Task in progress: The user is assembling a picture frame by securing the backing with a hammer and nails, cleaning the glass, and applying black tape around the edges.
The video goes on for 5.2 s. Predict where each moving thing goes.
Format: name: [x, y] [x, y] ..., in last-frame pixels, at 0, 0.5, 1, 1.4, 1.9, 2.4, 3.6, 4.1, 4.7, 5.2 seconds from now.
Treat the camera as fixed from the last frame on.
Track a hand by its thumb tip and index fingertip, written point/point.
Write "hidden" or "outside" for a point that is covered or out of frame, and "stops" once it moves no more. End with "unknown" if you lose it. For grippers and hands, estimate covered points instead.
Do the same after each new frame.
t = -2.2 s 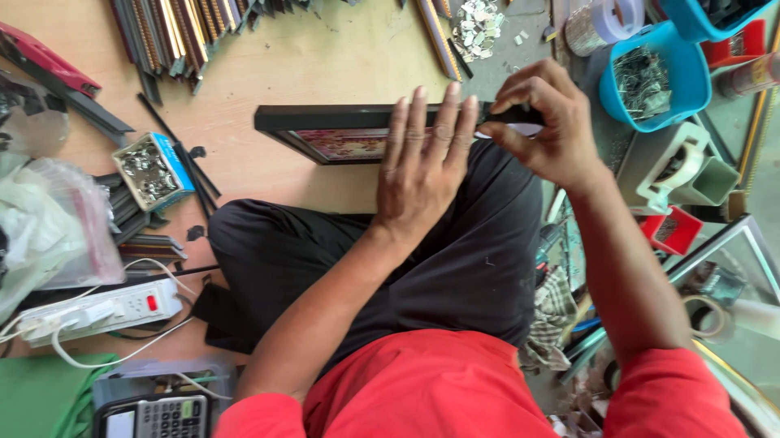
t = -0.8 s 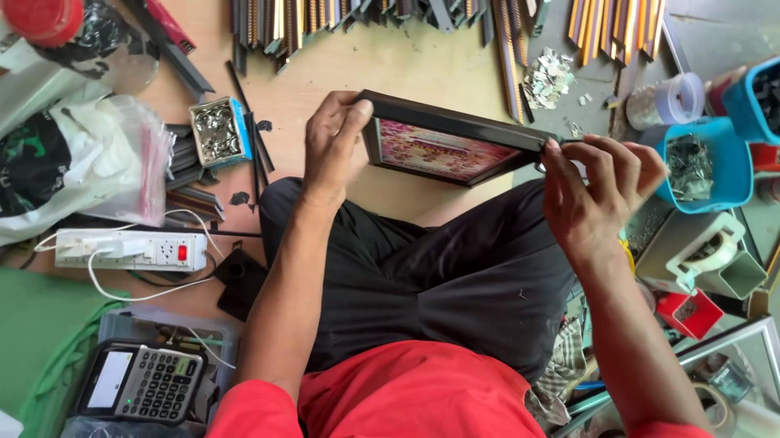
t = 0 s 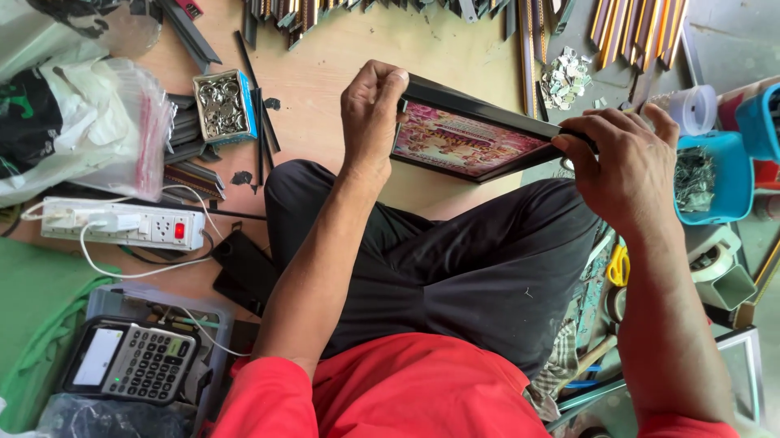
black picture frame: [469, 131] [458, 138] [454, 134] [450, 136] [433, 134] [426, 136] [460, 132] [487, 138] [488, 141] [463, 145]
roll of black tape: hidden hidden [605, 152] [605, 152] [605, 152] [605, 152] [605, 152] [643, 142] [649, 145] [653, 177]
left hand: [401, 73]/[404, 88] [397, 80]/[390, 109] [397, 80]/[388, 109] [394, 80]/[392, 111] [395, 82]/[424, 74] [393, 85]/[405, 52] [404, 96]/[413, 85] [405, 100]/[416, 82] [388, 75]/[419, 88] [591, 152]/[592, 122]
right hand: [563, 138]/[568, 134] [519, 139]/[535, 123] [494, 134]/[511, 119] [468, 124]/[478, 117] [433, 111]/[439, 98] [418, 101]/[409, 83] [489, 110]/[485, 80] [575, 140]/[594, 108] [575, 143]/[600, 116] [616, 157]/[664, 120]

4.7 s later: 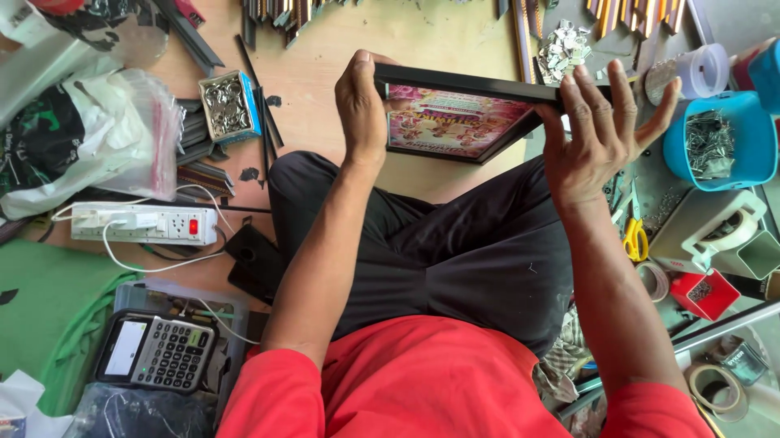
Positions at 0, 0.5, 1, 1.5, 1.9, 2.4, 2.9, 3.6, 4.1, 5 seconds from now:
black picture frame: [459, 114] [437, 121] [447, 136] [458, 154] [426, 155] [365, 155] [401, 149] [388, 150] [389, 151] [364, 143]
roll of black tape: [600, 97] [604, 128] [426, 58] [339, 118] [336, 117] [299, 118] [416, 122] hidden hidden hidden
left hand: [358, 59]/[390, 70] [560, 118]/[557, 87] [386, 90]/[382, 83] [342, 126]/[325, 124] [340, 125]/[320, 118] [330, 134]/[314, 120] [297, 136]/[321, 125] [342, 132]/[321, 122] [319, 129]/[328, 124] [342, 129]/[262, 118]
right hand: [541, 109]/[565, 81] [581, 119]/[622, 77] [442, 81]/[452, 70] [363, 145]/[386, 94] [539, 152]/[562, 104] [324, 131]/[300, 98] [434, 146]/[410, 131] [420, 151]/[381, 137] [419, 145]/[384, 136] [398, 137]/[363, 131]

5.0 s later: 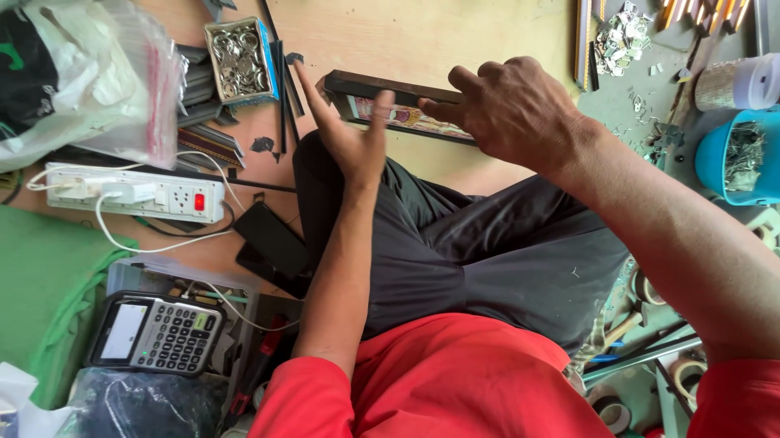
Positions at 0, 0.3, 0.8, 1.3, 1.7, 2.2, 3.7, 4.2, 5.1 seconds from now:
black picture frame: [414, 113] [413, 110] [447, 118] [473, 127] [483, 126] [487, 124] [490, 124] [458, 113] [458, 105]
roll of black tape: hidden hidden hidden [651, 109] [652, 147] [641, 149] [633, 143] [623, 136] [607, 135]
left hand: [391, 95]/[298, 71] [331, 84]/[322, 65] [406, 119]/[403, 82] [412, 119]/[398, 83] [413, 123]/[399, 84] [414, 126]/[408, 87] [572, 152]/[616, 125] [550, 147]/[581, 111] [350, 64]/[354, 65]
right hand: [463, 115]/[421, 102] [463, 113]/[424, 103] [474, 112]/[446, 98] [602, 130]/[609, 115] [616, 143]/[627, 139] [608, 147]/[620, 140] [592, 148]/[656, 86] [588, 136]/[607, 125] [581, 130]/[577, 120]

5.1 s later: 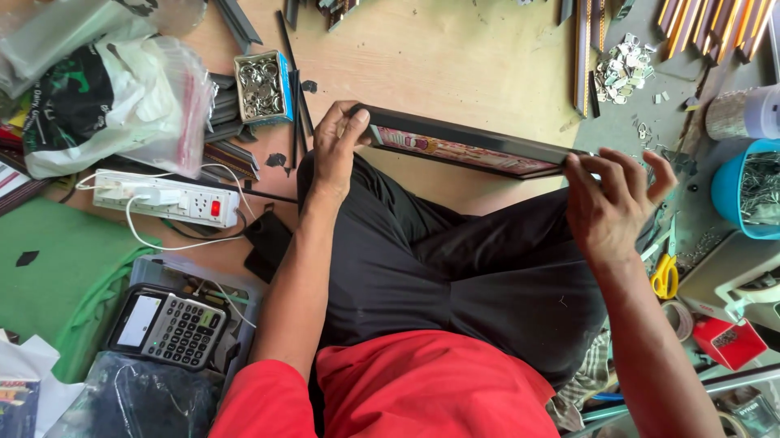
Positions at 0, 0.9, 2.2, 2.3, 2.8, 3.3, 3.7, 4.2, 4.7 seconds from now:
black picture frame: [461, 147] [444, 150] [410, 145] [408, 146] [384, 139] [455, 149] [469, 151] [442, 156] [467, 163]
roll of black tape: [603, 176] hidden [582, 169] [582, 169] [582, 169] [582, 169] [582, 169] [598, 170] [595, 178]
left hand: [364, 112]/[369, 112] [351, 103]/[356, 119] [349, 106]/[351, 124] [348, 105]/[354, 115] [328, 107]/[358, 89] [326, 112]/[344, 81] [334, 107]/[359, 118] [327, 106]/[355, 119] [444, 135]/[453, 110]
right hand: [578, 171]/[572, 162] [509, 158]/[520, 146] [416, 139]/[418, 126] [413, 139]/[417, 128] [373, 132]/[376, 118] [351, 127]/[339, 110] [388, 130]/[376, 106] [555, 165]/[563, 151] [557, 183]/[575, 158]

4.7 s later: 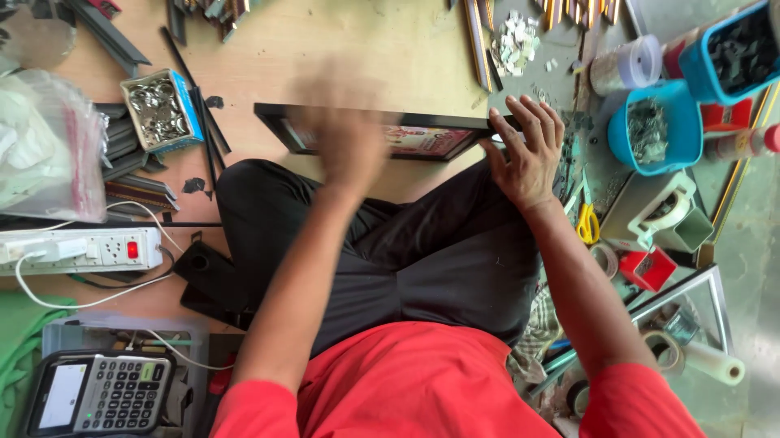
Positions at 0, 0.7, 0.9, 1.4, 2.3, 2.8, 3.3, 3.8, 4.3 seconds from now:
black picture frame: [396, 135] [407, 140] [381, 147] [400, 141] [380, 139] [375, 133] [375, 130] [421, 138] [438, 133]
roll of black tape: [512, 129] [404, 75] [367, 94] [443, 112] [395, 102] [404, 94] [405, 92] [465, 89] [579, 142]
left hand: [369, 112]/[372, 83] [363, 114]/[357, 102] [337, 114]/[334, 98] [338, 120]/[338, 104] [368, 117]/[346, 93] [314, 99]/[343, 93] [324, 103]/[315, 72] [380, 119]/[382, 87] [392, 126]/[385, 90]
right hand: [481, 140]/[491, 112] [420, 109]/[424, 99] [383, 120]/[390, 114] [438, 129]/[432, 68] [379, 129]/[399, 122] [383, 124]/[394, 115] [387, 126]/[399, 116] [446, 111]/[430, 86] [539, 150]/[543, 136]

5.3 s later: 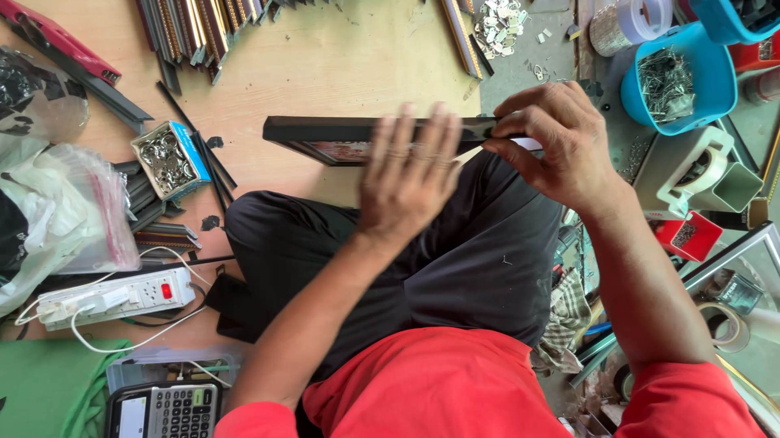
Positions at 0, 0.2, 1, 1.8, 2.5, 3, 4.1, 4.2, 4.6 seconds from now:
black picture frame: [360, 141] [364, 136] [366, 135] [347, 140] [341, 138] [333, 140] [316, 146] [316, 148] [300, 155]
roll of black tape: [522, 136] [509, 131] [463, 136] [395, 151] [390, 149] stops
left hand: [462, 156]/[457, 117] [472, 154]/[487, 117] [337, 133]/[295, 96] [271, 101]/[274, 123] [253, 96]/[265, 121] [253, 98]/[264, 124] [257, 101]/[268, 130] [255, 99]/[270, 125] [222, 114]/[269, 90]
right hand: [485, 147]/[503, 132] [480, 145]/[498, 114] [475, 124]/[481, 127] [429, 134]/[433, 122] [395, 126]/[408, 111] [369, 129]/[384, 112] [309, 131]/[305, 109] [302, 136]/[297, 116] [273, 136]/[262, 115]

